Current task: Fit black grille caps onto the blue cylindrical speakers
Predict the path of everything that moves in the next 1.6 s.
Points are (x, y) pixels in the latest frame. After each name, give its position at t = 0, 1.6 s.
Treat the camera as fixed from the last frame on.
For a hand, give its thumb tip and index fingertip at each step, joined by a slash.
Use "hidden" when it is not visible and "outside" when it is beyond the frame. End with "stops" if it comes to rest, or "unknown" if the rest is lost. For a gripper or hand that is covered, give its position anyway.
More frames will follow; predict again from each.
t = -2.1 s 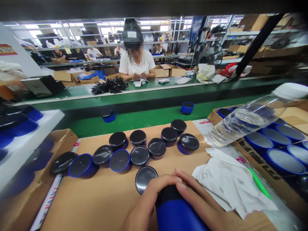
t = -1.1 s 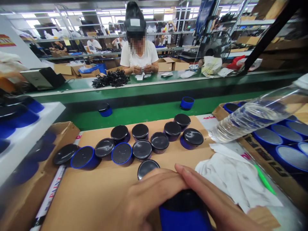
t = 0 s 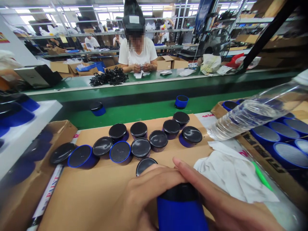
blue cylindrical speaker with black cap: (180, 205) outside
left hand: outside/(192, 170) outside/(188, 184)

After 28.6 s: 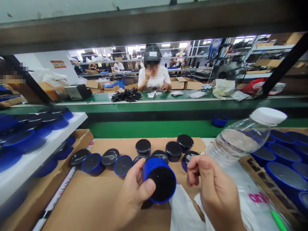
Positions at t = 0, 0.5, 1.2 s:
blue cylindrical speaker with black cap: (159, 180) (147, 117) (148, 119)
left hand: (155, 177)/(153, 160) (150, 113)/(147, 112) (148, 165)/(157, 151)
right hand: (197, 159)/(186, 170) (179, 155)/(177, 143) (174, 154)/(177, 144)

